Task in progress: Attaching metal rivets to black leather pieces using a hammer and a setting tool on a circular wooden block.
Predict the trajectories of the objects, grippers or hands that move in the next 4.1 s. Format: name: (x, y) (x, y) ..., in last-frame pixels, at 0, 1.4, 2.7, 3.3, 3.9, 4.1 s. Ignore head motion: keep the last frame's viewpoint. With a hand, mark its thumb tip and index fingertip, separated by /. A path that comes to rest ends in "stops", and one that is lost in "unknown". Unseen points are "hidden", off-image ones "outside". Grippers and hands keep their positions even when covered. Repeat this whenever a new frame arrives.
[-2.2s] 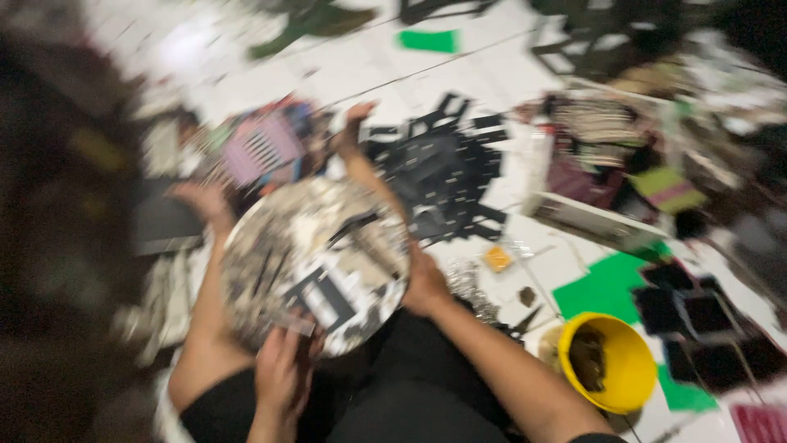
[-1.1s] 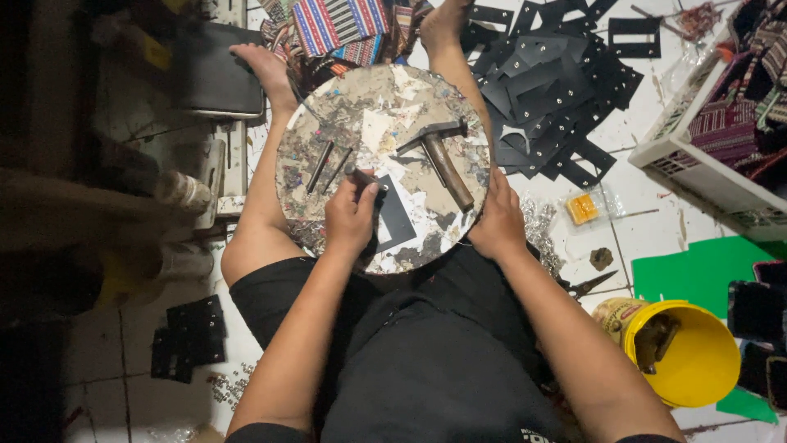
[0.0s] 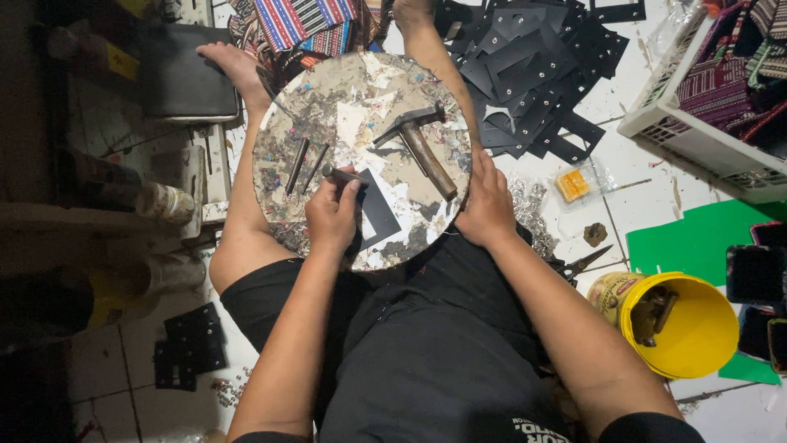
hammer with wooden handle: (421, 145) (421, 145) (417, 138) (402, 150) (396, 152) (376, 169)
thick metal rivet setting tool: (344, 177) (346, 178) (358, 168) (367, 164) (368, 165) (366, 176)
left hand: (354, 184)/(350, 171) (353, 184)/(352, 173) (362, 186)/(362, 182) (367, 188)/(365, 175) (367, 189)/(365, 176) (369, 190)/(367, 183)
right hand: (444, 206)/(467, 161) (445, 201)/(463, 161) (421, 180)/(437, 150) (392, 193)/(416, 195) (391, 192)/(413, 185) (373, 200)/(413, 202)

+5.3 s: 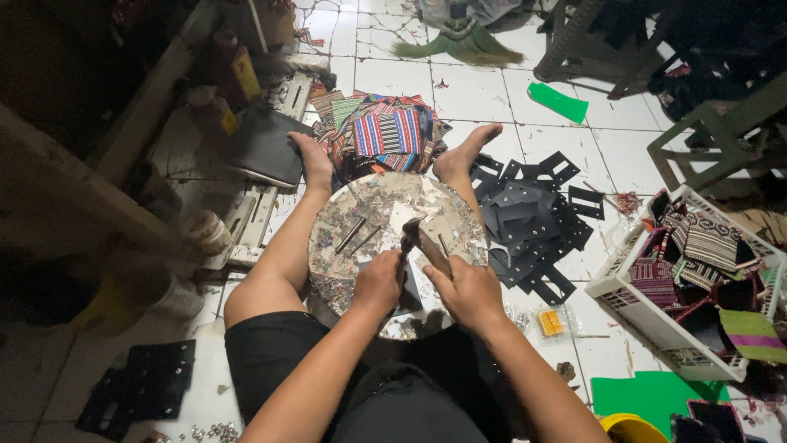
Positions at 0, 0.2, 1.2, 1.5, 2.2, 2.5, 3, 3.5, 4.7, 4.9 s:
hammer with wooden handle: (427, 245) (431, 250) (446, 231) (453, 232) stops
thick metal rivet setting tool: (402, 256) (404, 255) (396, 257) (394, 251) (378, 244) (369, 248) (180, 347) outside (180, 406) (255, 339)
black slotted leather piece: (407, 293) (407, 293) (407, 293) (403, 286) (400, 280) (397, 281) (387, 283) (387, 283) (393, 278) (393, 278)
left hand: (402, 267)/(400, 257) (397, 268)/(401, 255) (402, 266)/(396, 263) (403, 259)/(400, 253) (389, 249)/(388, 245) (380, 254)/(382, 247) (196, 340)/(201, 348) outside (291, 145)/(294, 128) (295, 132)/(293, 122)
right hand: (424, 268)/(446, 279) (427, 269)/(449, 279) (437, 267)/(438, 255) (411, 291)/(407, 276) (400, 292)/(405, 264) (399, 294)/(406, 263) (402, 294)/(410, 263) (397, 296)/(408, 266) (411, 296)/(417, 274) (391, 330)/(388, 314)

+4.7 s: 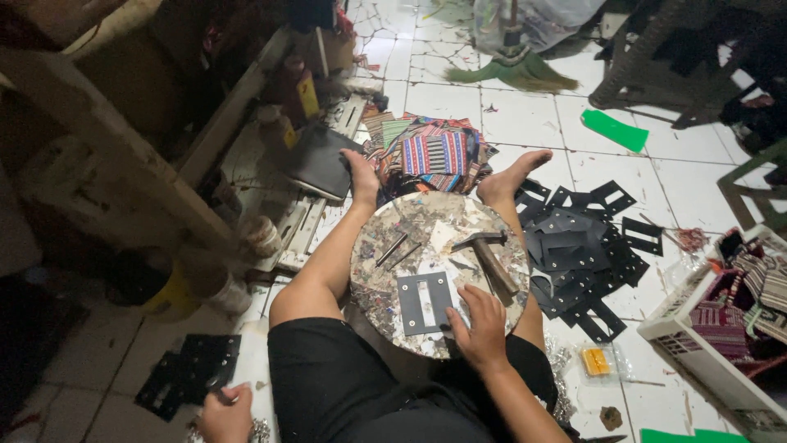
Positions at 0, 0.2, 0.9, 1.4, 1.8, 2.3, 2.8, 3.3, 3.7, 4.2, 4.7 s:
thick metal rivet setting tool: (221, 395) (293, 340) (403, 352) (426, 322) (425, 323) (425, 326) (415, 320) (438, 293) (442, 293) (443, 293) (445, 298)
small silver rivet: hidden hidden (438, 357) (459, 314) (458, 315) (458, 314) (456, 313) (455, 310) hidden hidden hidden
left hand: (343, 161)/(347, 145) (348, 149)/(347, 139) (362, 199)/(355, 183) (442, 341)/(432, 333) (440, 340)/(433, 334) (441, 342)/(434, 336) (421, 321)/(428, 324) (443, 302)/(448, 289) (452, 303)/(454, 292) (451, 304)/(452, 294) (454, 309)/(454, 300)
right hand: (448, 313)/(456, 292) (427, 345)/(424, 329) (446, 352)/(445, 347) (461, 316)/(462, 312) (458, 316)/(459, 312) stops

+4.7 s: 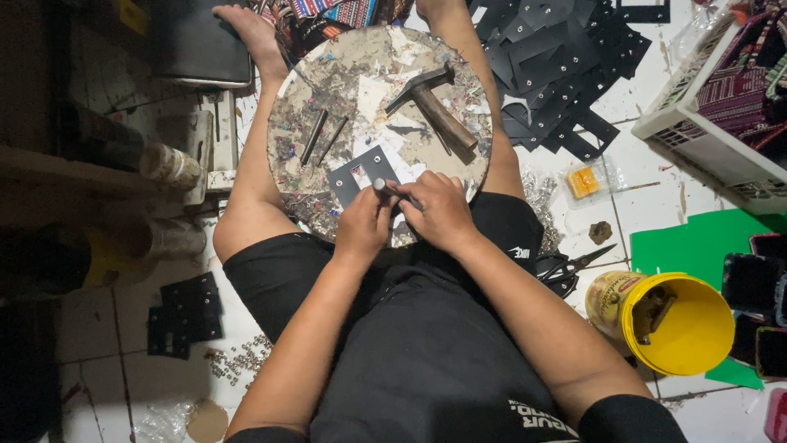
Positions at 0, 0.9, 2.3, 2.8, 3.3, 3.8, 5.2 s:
hammer with wooden handle: (435, 106) (452, 88) (424, 191) (426, 195) (419, 205) (411, 199) (400, 129)
thick metal rivet setting tool: (381, 188) (400, 191) (401, 194) (399, 194) (400, 197) (396, 191) (317, 179)
black slotted leather piece: (364, 178) (364, 178) (364, 178) (364, 178) (364, 178) (364, 178) (367, 195)
left hand: (395, 198)/(393, 188) (397, 206)/(397, 193) (397, 206)/(399, 194) (396, 207)/(398, 193) (397, 206)/(399, 190) (400, 205)/(397, 196) (323, 184)/(314, 179)
right hand: (403, 206)/(399, 192) (447, 127)/(461, 124) (436, 218)/(462, 220) (436, 225)/(463, 222) (430, 232)/(458, 222) (422, 223)/(445, 223) (398, 211)/(408, 196)

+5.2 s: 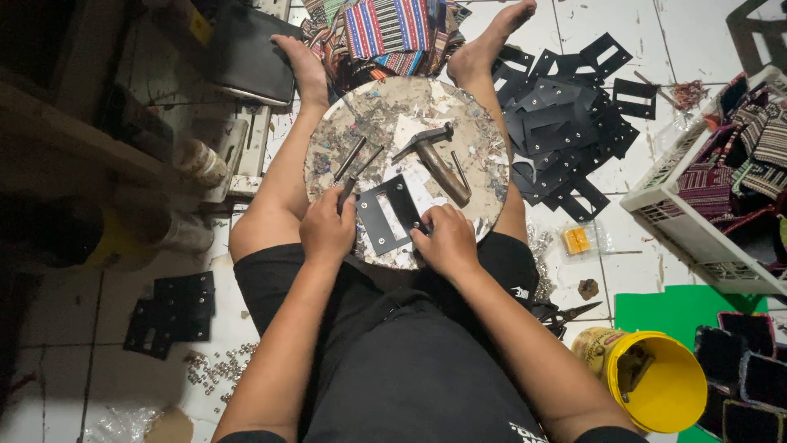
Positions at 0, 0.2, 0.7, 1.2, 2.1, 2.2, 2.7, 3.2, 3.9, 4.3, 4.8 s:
thick metal rivet setting tool: (346, 193) (357, 200) hidden hidden (367, 212) stops
black slotted leather piece: (390, 215) (404, 207) (432, 234) (429, 246) (430, 282) (432, 290) (433, 261) (431, 257) (413, 269) (416, 277) (423, 294)
left hand: (352, 199)/(344, 193) (364, 208)/(353, 199) (346, 200)/(376, 193) (385, 227)/(386, 207) (406, 275)/(407, 269) (416, 289)/(419, 280) (412, 271)/(416, 249) (418, 269)/(415, 240) (407, 271)/(410, 245) (413, 279)/(411, 268) (429, 307)/(430, 270)
right hand: (414, 236)/(425, 223) (427, 224)/(439, 225) (464, 229)/(471, 202) (468, 238)/(469, 209) (451, 267)/(452, 263) (446, 276)/(449, 270) (453, 254)/(448, 245) (448, 246)/(443, 242) (437, 277)/(416, 263) (428, 300)/(414, 277) (433, 300)/(424, 299)

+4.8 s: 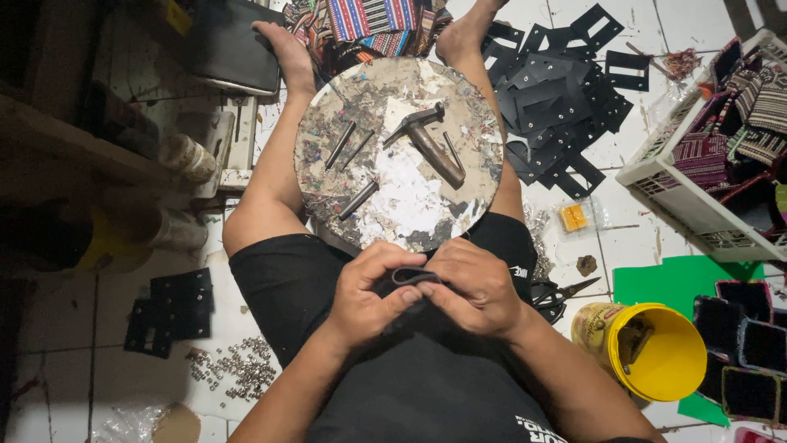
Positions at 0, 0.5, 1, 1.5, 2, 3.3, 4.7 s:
black slotted leather piece: (413, 278) (401, 255) (408, 255) (408, 264) (405, 251) (403, 237) (406, 253)
left hand: (421, 291)/(421, 255) (358, 245)/(357, 232) (367, 253)/(364, 241) (383, 260)/(380, 246) (365, 238)/(372, 233) (374, 250)/(364, 226) (419, 282)/(409, 281)
right hand: (425, 284)/(415, 283) (423, 277)/(425, 253) (430, 266)/(434, 251) (432, 273)/(434, 262) (444, 245)/(442, 242) (433, 257)/(432, 245) (433, 284)/(424, 267)

